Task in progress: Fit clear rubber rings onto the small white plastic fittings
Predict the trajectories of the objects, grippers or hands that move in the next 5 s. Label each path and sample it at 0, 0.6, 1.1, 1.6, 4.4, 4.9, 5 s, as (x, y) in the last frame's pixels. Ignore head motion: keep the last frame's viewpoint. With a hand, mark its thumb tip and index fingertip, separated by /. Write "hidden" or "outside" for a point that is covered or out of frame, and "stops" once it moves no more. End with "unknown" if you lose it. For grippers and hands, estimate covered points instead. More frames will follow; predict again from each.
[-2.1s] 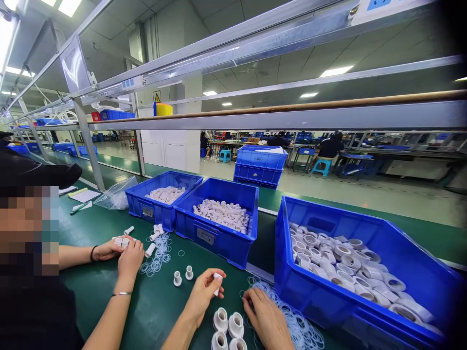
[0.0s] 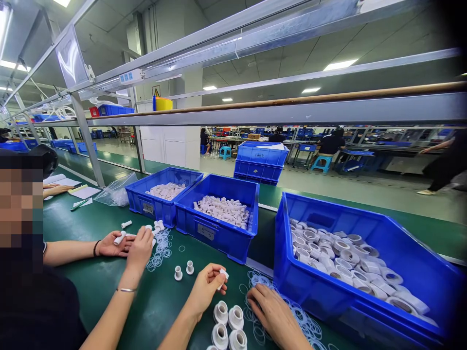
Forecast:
small white plastic fitting: (223, 277) (231, 284) (232, 285) (230, 289) (161, 288) stops
left hand: (226, 273)/(226, 272) (235, 287)/(234, 279) (236, 292)/(235, 279) (237, 297)/(236, 281) (218, 279)/(225, 273) (149, 242)/(142, 248) (148, 242)/(144, 247)
right hand: (252, 296)/(250, 301) (250, 288)/(250, 294) (247, 285)/(247, 289) (237, 294)/(237, 303) (231, 219)/(229, 219) (214, 206)/(217, 206) unknown

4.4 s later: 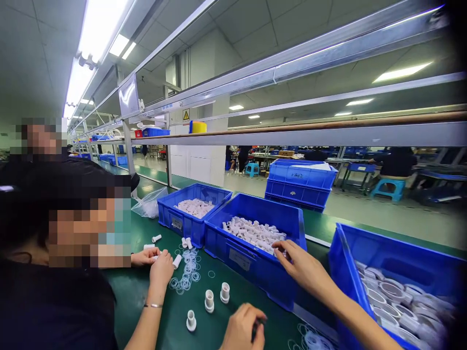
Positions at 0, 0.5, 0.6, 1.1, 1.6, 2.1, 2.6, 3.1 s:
small white plastic fitting: hidden hidden hidden hidden (250, 304) (252, 311) (263, 319) (261, 324)
small white plastic fitting: hidden hidden hidden hidden hidden hidden (297, 328) (291, 336)
clear rubber ring: hidden hidden hidden hidden hidden hidden (274, 315) (267, 322)
left hand: (261, 323)/(269, 317) (179, 259)/(172, 265) (178, 259)/(174, 263) (205, 271)/(209, 273) (254, 302)/(258, 303) (262, 313)/(258, 304) (270, 325)/(265, 306) (278, 330)/(270, 320)
right hand: (275, 249)/(271, 249) (248, 229)/(252, 230) unknown

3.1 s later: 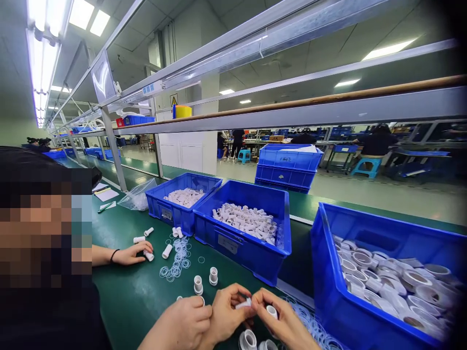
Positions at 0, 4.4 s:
small white plastic fitting: (244, 304) (200, 309)
small white plastic fitting: (271, 312) (241, 292)
left hand: (259, 309)/(253, 300) (245, 287)/(241, 283)

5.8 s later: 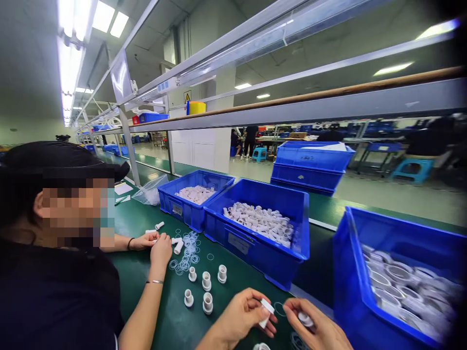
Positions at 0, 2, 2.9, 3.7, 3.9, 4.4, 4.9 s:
small white plastic fitting: (266, 312) (267, 322) (185, 328) stops
small white plastic fitting: (305, 319) (302, 333) (296, 332) (254, 304) (264, 318) (275, 326) (282, 326)
clear rubber ring: (279, 309) (271, 321) hidden hidden hidden hidden hidden
clear rubber ring: hidden hidden hidden hidden hidden (296, 326) (287, 329)
left hand: (278, 318)/(275, 309) (264, 319)/(276, 332) (253, 334)/(252, 316) (260, 297)/(257, 292) (268, 310)/(267, 307) (284, 326)/(278, 316) (291, 337)/(284, 317)
right hand: (285, 309)/(285, 314) (277, 325)/(274, 327) (294, 312)/(277, 288) (295, 339)/(292, 345) (300, 348)/(293, 349) (296, 319)/(297, 328) (286, 312)/(287, 324)

